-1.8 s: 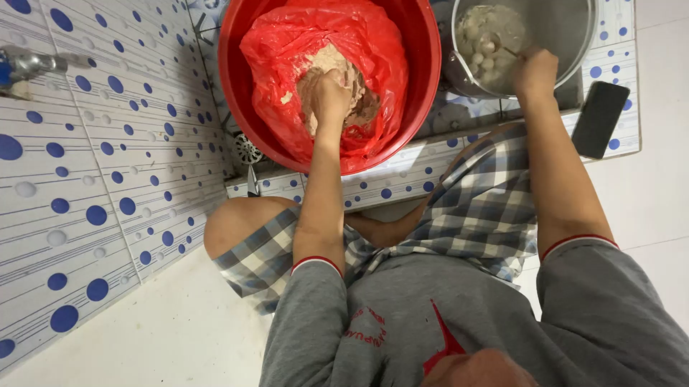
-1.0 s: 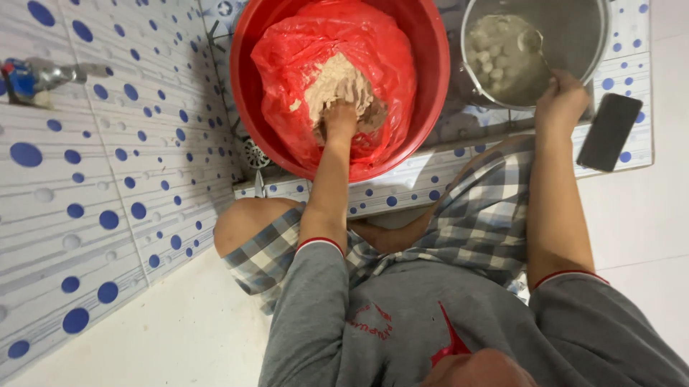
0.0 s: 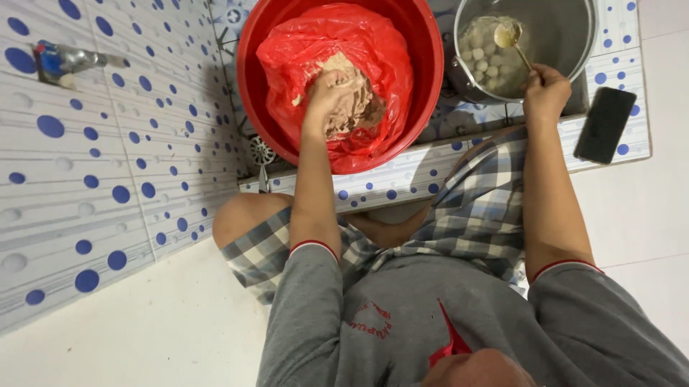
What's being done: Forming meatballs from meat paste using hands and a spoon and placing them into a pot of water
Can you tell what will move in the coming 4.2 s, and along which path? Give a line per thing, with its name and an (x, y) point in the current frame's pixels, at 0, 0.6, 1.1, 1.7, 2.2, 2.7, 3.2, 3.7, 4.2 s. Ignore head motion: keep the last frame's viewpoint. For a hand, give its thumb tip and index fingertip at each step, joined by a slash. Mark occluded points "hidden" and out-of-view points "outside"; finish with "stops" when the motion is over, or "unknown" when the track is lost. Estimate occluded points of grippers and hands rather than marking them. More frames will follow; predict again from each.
gold metal spoon: (517, 47) (506, 54) (517, 54) (526, 51) (537, 47) (534, 47) (534, 45) (471, 31) (386, 49)
handful of meat paste: (336, 84) (319, 49) (318, 65) (330, 71) (341, 75) (346, 75) (353, 76) (355, 79) (361, 92)
left hand: (359, 83)/(352, 81) (331, 30)/(321, 30) (290, 32)/(304, 25) (348, 59)/(334, 57) (355, 48)/(352, 58) (372, 63)/(355, 57) (379, 71)/(366, 56) (370, 53)/(358, 76) (390, 77)/(375, 63)
right hand: (535, 72)/(528, 63) (524, 82)/(517, 72) (533, 81)/(527, 73) (541, 81)/(533, 73) (549, 82)/(542, 70) (546, 80)/(539, 69) (547, 79)/(542, 69) (499, 64)/(491, 53) (433, 81)/(422, 64)

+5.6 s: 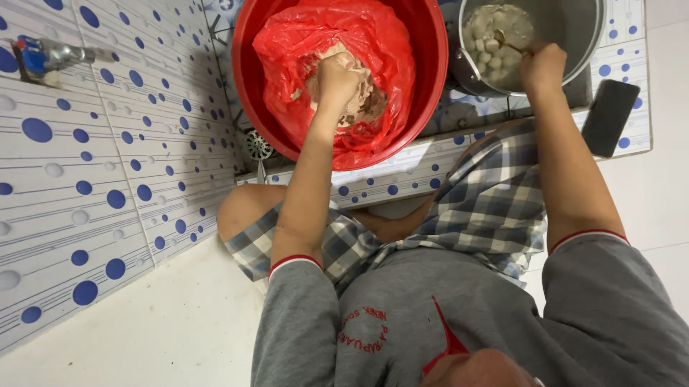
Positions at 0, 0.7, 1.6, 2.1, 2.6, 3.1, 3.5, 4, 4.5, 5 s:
gold metal spoon: (508, 45) (392, 98) (406, 78) (412, 91) (413, 79) stops
left hand: (364, 75)/(345, 74) (363, 43)/(345, 42) (343, 45)/(337, 45) (357, 40)/(351, 54) (371, 65)/(359, 53) (341, 32)/(340, 30) (374, 64)/(364, 58) (365, 42)/(357, 63) (378, 59)/(364, 54) (380, 57)/(370, 45)
right hand: (528, 56)/(524, 51) (427, 110)/(415, 107) (446, 85)/(432, 84) (439, 109)/(430, 105) (437, 100)/(429, 95) stops

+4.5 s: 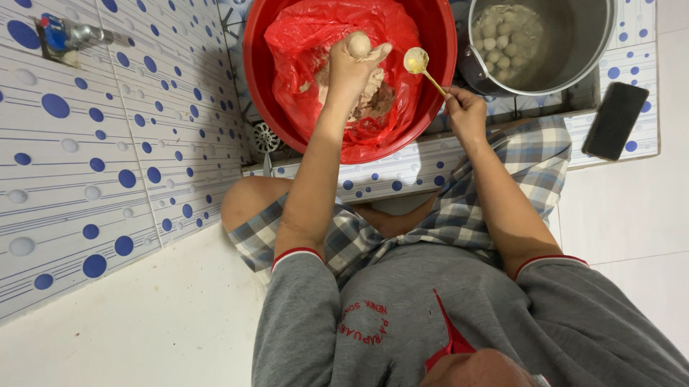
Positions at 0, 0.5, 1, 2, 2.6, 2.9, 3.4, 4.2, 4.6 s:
gold metal spoon: (425, 72) (424, 72) (425, 71) (375, 50) (438, 41) (521, 38) (516, 48) (544, 23) (475, 32)
pale round meatball: hidden hidden hidden (356, 48) (419, 23) (506, 27) hidden hidden hidden
left hand: (389, 50)/(375, 46) (391, 49)/(382, 36) (374, 27)/(378, 56) (383, 56)/(373, 54) (359, 70)/(364, 73) (362, 73)/(363, 72) (365, 72)/(361, 69) (373, 63)/(357, 63) (375, 49)/(352, 54)
right hand: (448, 93)/(440, 88) (449, 94)/(440, 88) (448, 92)/(441, 86) (413, 82)/(404, 62) (472, 64)/(463, 56) (541, 51)/(535, 46) (537, 58)/(527, 56) (561, 38)/(555, 30) (508, 60)/(499, 48)

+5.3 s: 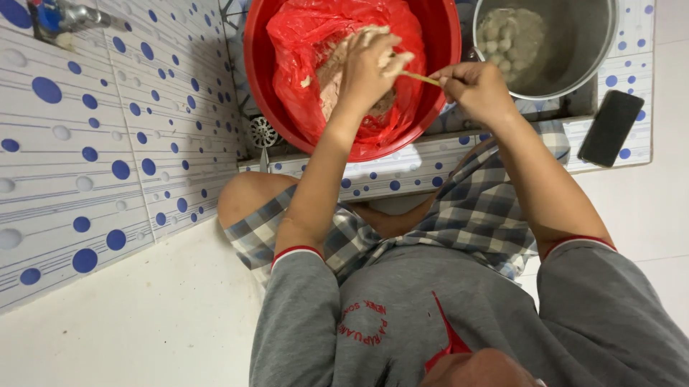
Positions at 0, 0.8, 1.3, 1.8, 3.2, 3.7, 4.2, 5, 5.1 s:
gold metal spoon: (411, 75) (422, 87) (421, 77) (423, 75) (421, 74) (435, 52) (401, 30) (410, 72) (454, 49)
handful of meat paste: (368, 56) (360, 58) (362, 58) (366, 62) (367, 65) (372, 62) (370, 75) stops
pale round meatball: hidden hidden hidden hidden hidden hidden (368, 49) (391, 58) (436, 32)
left hand: (409, 55)/(401, 41) (385, 35)/(375, 45) (381, 53)/(375, 44) (374, 30)/(375, 56) (395, 56)/(380, 59) (404, 53)/(394, 39) (404, 57)/(387, 55) (382, 84)/(384, 75) (379, 84)/(378, 85)
right hand: (442, 80)/(432, 82) (447, 106)/(440, 100) (442, 98)/(435, 91) (444, 97)/(437, 91) (444, 97)/(436, 91) (460, 81)/(452, 71) (444, 66)/(435, 52) (448, 88)/(439, 87) (488, 72)/(479, 69)

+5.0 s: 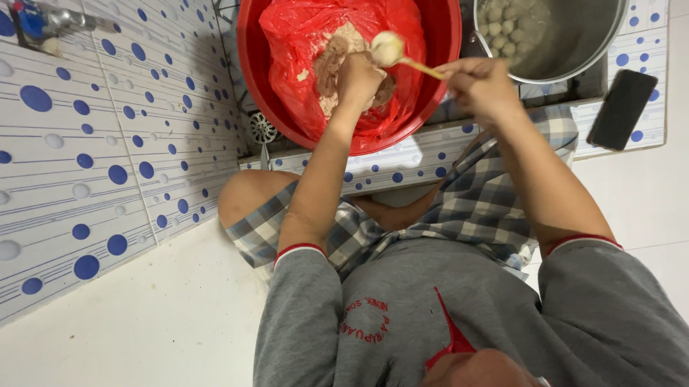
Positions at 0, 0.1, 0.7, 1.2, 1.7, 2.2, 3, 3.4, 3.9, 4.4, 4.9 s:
gold metal spoon: (407, 61) (453, 34) (534, 37) (550, 11) (401, 89) (409, 69) (417, 73) (417, 72) stops
handful of meat paste: (362, 70) (362, 68) (361, 67) (359, 60) (371, 60) (359, 55) (361, 55) (363, 54) (357, 51) (355, 48) (359, 45)
pale round meatball: (386, 47) (434, 16) hidden hidden hidden hidden hidden hidden hidden hidden hidden
left hand: (380, 74)/(382, 64) (376, 74)/(375, 75) (383, 70)/(371, 71) (385, 51)/(363, 55) (396, 44)/(383, 30) (375, 31)/(376, 31) (365, 22)/(371, 34) (387, 50)/(378, 36) (362, 16)/(374, 44) (386, 36)/(369, 45) (390, 38)/(379, 22)
right hand: (448, 76)/(437, 76) (490, 57)/(480, 54) (550, 57)/(547, 52) (565, 25)/(553, 18) (441, 94)/(430, 93) (451, 78)/(441, 80) (442, 91)/(435, 85) stops

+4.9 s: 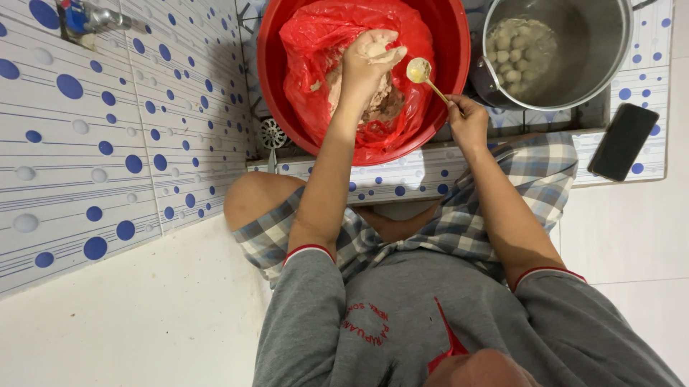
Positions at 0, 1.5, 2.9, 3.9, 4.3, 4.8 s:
gold metal spoon: (428, 82) (447, 47) (420, 74) (540, 52) (549, 30) (409, 101)
handful of meat paste: (375, 56) (371, 64) (371, 79) (371, 77) (367, 72) (387, 70)
left hand: (405, 52)/(395, 36) (398, 44)/(390, 55) (387, 81)/(391, 82) (389, 82)/(379, 85) (392, 67)/(371, 70) (395, 79)/(405, 57)
right hand: (452, 103)/(444, 97) (471, 76)/(463, 67) (459, 92)/(447, 94) (556, 65)/(551, 67) (570, 57)/(559, 49) (442, 103)/(433, 106)

